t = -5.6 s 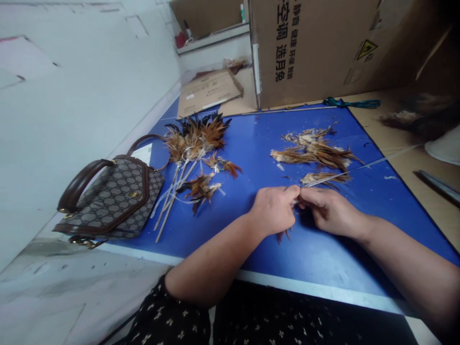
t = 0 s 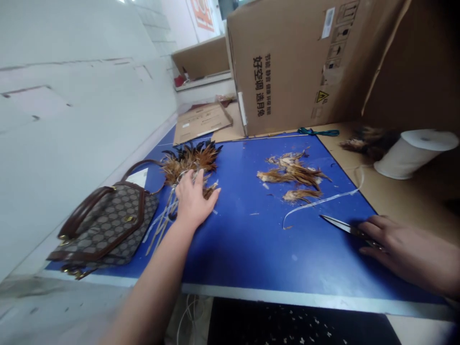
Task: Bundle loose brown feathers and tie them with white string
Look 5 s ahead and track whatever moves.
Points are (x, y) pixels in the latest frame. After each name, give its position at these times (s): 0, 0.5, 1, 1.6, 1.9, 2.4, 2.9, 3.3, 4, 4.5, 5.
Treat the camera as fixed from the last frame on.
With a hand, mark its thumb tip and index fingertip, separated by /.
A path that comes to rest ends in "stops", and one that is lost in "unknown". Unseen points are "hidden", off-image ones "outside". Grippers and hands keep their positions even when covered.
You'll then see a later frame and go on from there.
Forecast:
large metal scissors: (362, 235) (375, 225) (395, 211) stops
bunch of golden-brown feathers: (300, 195) (300, 195) (300, 195) (300, 195) (300, 195) (296, 189) (301, 180) (287, 188) (284, 191) stops
left hand: (218, 189)/(204, 170) (289, 229)/(289, 210) (225, 233)/(234, 209) (166, 274)/(181, 250) (175, 278)/(188, 252) (229, 218)/(243, 212) (278, 186)/(277, 186) (280, 192)/(278, 192) (276, 190)/(275, 194) (279, 191)/(281, 192) (276, 189)/(280, 194)

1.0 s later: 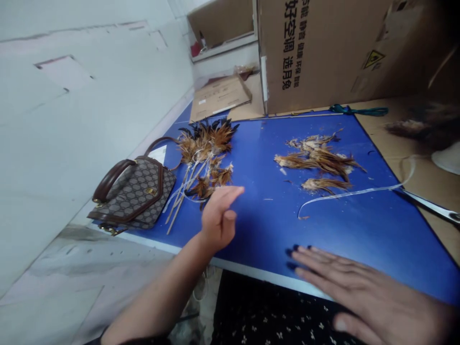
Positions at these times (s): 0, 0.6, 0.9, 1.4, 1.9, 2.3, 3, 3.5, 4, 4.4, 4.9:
bunch of golden-brown feathers: (323, 185) (323, 185) (323, 185) (319, 178) (329, 167) (310, 176) (305, 178) (305, 175) (303, 179) (306, 178) (303, 180)
left hand: (236, 216)/(247, 193) (180, 244)/(194, 225) (187, 249)/(200, 228) (241, 202)/(257, 197) (298, 172)/(297, 172) (300, 179)/(297, 179) (295, 177)/(294, 181) (299, 178)/(301, 179) (295, 176)/(299, 181) (291, 173)/(292, 177) (298, 177)/(299, 180)
right hand: (331, 324)/(294, 277) (250, 246)/(236, 214) (226, 222)/(218, 203) (314, 174)/(313, 172) (324, 169)/(328, 171) (304, 180)/(305, 179) (300, 180)/(301, 185) (300, 179)/(300, 183) (296, 182)/(299, 189) (307, 173)/(303, 180) (302, 181)/(297, 187)

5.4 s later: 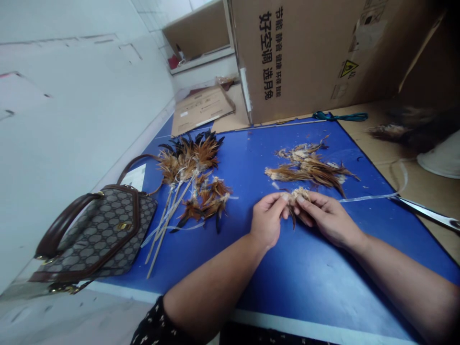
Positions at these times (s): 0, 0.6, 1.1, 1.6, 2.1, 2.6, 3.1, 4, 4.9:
left hand: (289, 196)/(291, 198) (292, 198)/(293, 211) (292, 196)/(290, 204) (291, 196)/(293, 197) (291, 196)/(292, 203) (288, 194)/(288, 194) (295, 199)/(295, 201) stops
right hand: (297, 199)/(296, 211) (293, 205)/(293, 209) (293, 203)/(294, 209) (297, 198)/(297, 210) (292, 203)/(292, 207) (299, 197)/(297, 199) (294, 204)/(299, 201) (294, 203)/(297, 207) (299, 195)/(303, 201)

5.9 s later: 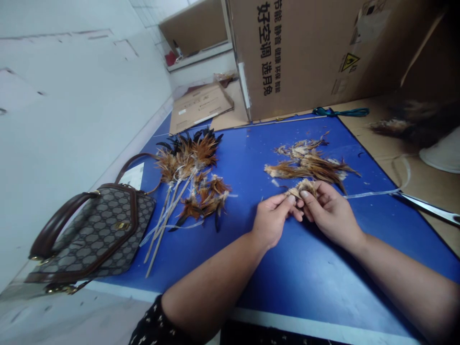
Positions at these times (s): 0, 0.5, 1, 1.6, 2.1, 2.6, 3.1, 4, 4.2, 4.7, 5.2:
bunch of golden-brown feathers: (301, 193) (301, 195) (300, 200) (298, 201) (299, 202) (300, 203) (297, 203) stops
left hand: (297, 196)/(301, 203) (294, 194)/(296, 204) (290, 192)/(290, 204) (293, 195)/(292, 214) (289, 192)/(292, 196) (294, 196)/(295, 204) (290, 192)/(291, 200) (291, 194)/(292, 201) (292, 195)/(293, 204) (297, 198)/(292, 217) (291, 193)/(288, 204)
right hand: (300, 191)/(306, 196) (297, 195)/(300, 199) (296, 195)/(302, 201) (293, 202)/(296, 206) (303, 192)/(303, 201) (296, 197)/(302, 205) (300, 192)/(299, 202) (300, 193)/(298, 203) (297, 196)/(301, 205) (294, 201)/(302, 210) (301, 193)/(304, 206)

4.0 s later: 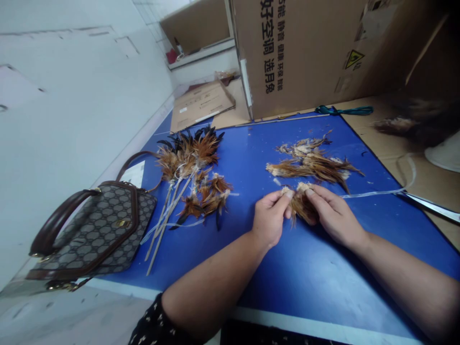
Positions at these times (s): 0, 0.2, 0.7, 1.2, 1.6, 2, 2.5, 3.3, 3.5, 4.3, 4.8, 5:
left hand: (294, 192)/(294, 200) (295, 194)/(295, 203) (299, 197)/(295, 216) (293, 191)/(291, 203) (295, 193)/(293, 207) (297, 194)/(295, 207) (294, 192)/(290, 204) (294, 192)/(291, 203) (296, 194)/(292, 206) (299, 196)/(295, 210) (300, 196)/(298, 205) (298, 195)/(298, 199)
right hand: (303, 192)/(301, 202) (299, 195)/(303, 204) (296, 200)/(304, 209) (303, 191)/(307, 205) (299, 193)/(306, 203) (297, 197)/(306, 202) (306, 189)/(308, 196) (305, 190)/(309, 196) (300, 194)/(304, 202) (300, 196)/(304, 212) (295, 200)/(301, 214) (294, 202)/(303, 216)

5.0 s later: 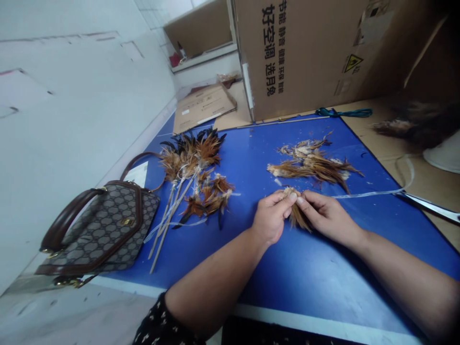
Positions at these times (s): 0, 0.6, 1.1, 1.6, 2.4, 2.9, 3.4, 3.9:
white string: (364, 195) (364, 195) (364, 195) (364, 195) (364, 195) (364, 195) (356, 191) (363, 191)
bunch of golden-brown feathers: (296, 208) (299, 209) (299, 208) (301, 210) (301, 214) (302, 217) (297, 206) (303, 193)
left hand: (299, 194)/(299, 198) (302, 198)/(301, 209) (298, 194)/(297, 207) (305, 200)/(305, 211) (308, 203)/(302, 213) (307, 201)/(301, 213) (299, 195)/(301, 194) (302, 195)/(301, 204)
right hand: (295, 201)/(303, 215) (307, 196)/(303, 192) (305, 195)/(304, 196) (304, 198)/(298, 191) (302, 204)/(293, 195) (301, 206)/(289, 194) (292, 210)/(290, 220) (303, 196)/(301, 205)

